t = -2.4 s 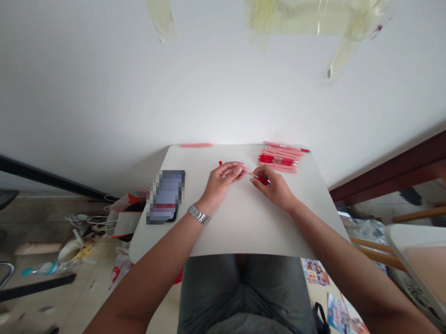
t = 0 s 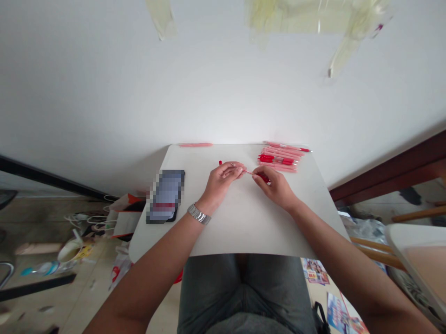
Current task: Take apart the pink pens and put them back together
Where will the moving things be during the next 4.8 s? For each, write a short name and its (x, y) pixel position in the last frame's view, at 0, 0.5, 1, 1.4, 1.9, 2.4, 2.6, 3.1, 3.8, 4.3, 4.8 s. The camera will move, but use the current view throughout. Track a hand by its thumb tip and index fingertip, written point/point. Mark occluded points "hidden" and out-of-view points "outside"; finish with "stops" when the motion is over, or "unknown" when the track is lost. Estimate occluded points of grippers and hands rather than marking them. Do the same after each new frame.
red rubber pen grip: (221, 163) (221, 163) (221, 163) (221, 163) (219, 160) (221, 157) (224, 158) (228, 160) (234, 163) (240, 167) (242, 168)
left hand: (242, 169)/(243, 168) (237, 165)/(238, 161) (218, 164)/(219, 157) (221, 167)/(222, 161) (222, 163)/(223, 160) (220, 156)/(216, 153) (223, 157)/(220, 154) (227, 159)/(224, 155) (234, 163)/(231, 160) (240, 168)/(236, 164) (242, 170)/(239, 167)

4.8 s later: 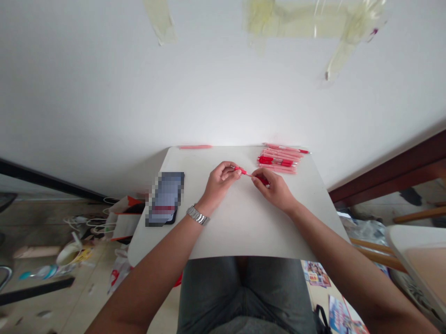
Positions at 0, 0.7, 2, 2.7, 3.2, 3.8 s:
small metal pen spring: (227, 173) (227, 173) (227, 173) (227, 172) (227, 162) (228, 164)
left hand: (241, 172)/(238, 169) (223, 160)/(225, 161) (225, 173)/(227, 171) (225, 173)/(226, 173) (225, 163)/(223, 163) (225, 163)/(228, 158)

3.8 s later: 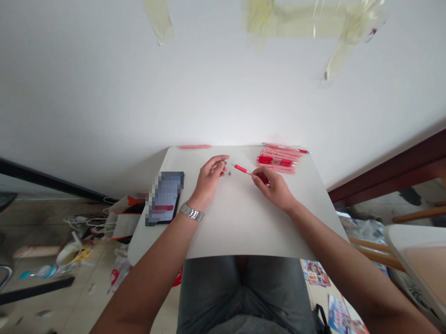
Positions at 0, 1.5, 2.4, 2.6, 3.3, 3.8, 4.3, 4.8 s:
left hand: (225, 163)/(228, 158) (229, 163)/(228, 161) (230, 163)/(229, 162) (230, 163)/(229, 162) (233, 166)/(233, 164) (235, 168)/(235, 164) (234, 167)/(233, 165) (225, 160)/(225, 161)

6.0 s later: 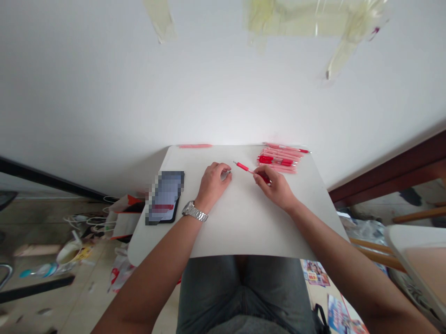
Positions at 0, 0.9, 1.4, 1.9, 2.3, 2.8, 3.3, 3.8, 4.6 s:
silver pen tip cone: (229, 172) (229, 161) (231, 162) (233, 164) stops
left hand: (229, 175)/(232, 171) (231, 164)/(229, 162) (229, 162)/(229, 160) (234, 165)/(234, 163) stops

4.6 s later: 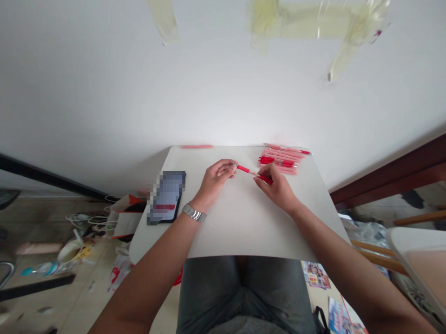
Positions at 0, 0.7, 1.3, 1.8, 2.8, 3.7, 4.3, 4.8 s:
red rubber pen grip: (243, 169) (242, 169) (239, 166) (236, 165) (237, 166) (250, 184) (253, 195) (253, 196)
silver pen tip cone: (236, 166) (235, 165) (232, 162) (229, 161) (230, 161) (243, 190) (250, 204) (251, 203)
left hand: (237, 167)/(237, 165) (236, 166)/(236, 164) (233, 163)/(233, 162) (229, 161)/(229, 160) (231, 162)/(231, 159) (249, 179)/(251, 180) (259, 191)/(259, 190) (259, 190)/(258, 190)
right hand: (255, 178)/(260, 176) (257, 176)/(257, 176) (255, 177)/(256, 179) (253, 179)/(255, 180) (256, 176)/(254, 182) (267, 165)/(266, 171) (260, 172)/(260, 172) (259, 174)/(261, 159)

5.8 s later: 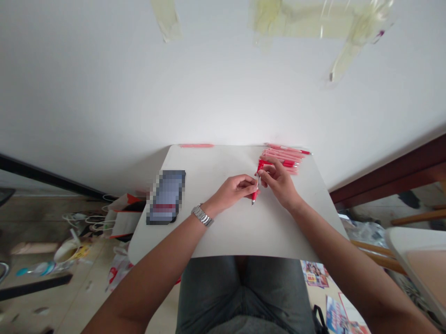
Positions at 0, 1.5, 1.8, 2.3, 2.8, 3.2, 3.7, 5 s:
pink pen barrel with red clip: (258, 180) (255, 176) (255, 176) (260, 173) (257, 180) (258, 180) (259, 177) (276, 164)
red rubber pen grip: (254, 195) (253, 190) (252, 191) (260, 187) (267, 184) (268, 183) (270, 181) hidden
silver pen tip cone: (253, 202) (251, 198) (251, 198) (260, 194) hidden hidden hidden hidden
left hand: (260, 188)/(258, 188) (257, 184)/(257, 183) (257, 184)/(256, 183) (244, 170)/(246, 172) (243, 170)/(244, 167) (242, 170)/(242, 169) (244, 171)/(242, 170) (239, 171)/(240, 172)
right hand: (260, 172)/(261, 160) (256, 176)/(255, 176) (256, 176)/(256, 177) (259, 175)/(260, 176) (256, 183)/(254, 183) (256, 181)/(253, 177) (259, 177)/(257, 177) (279, 166)/(276, 163)

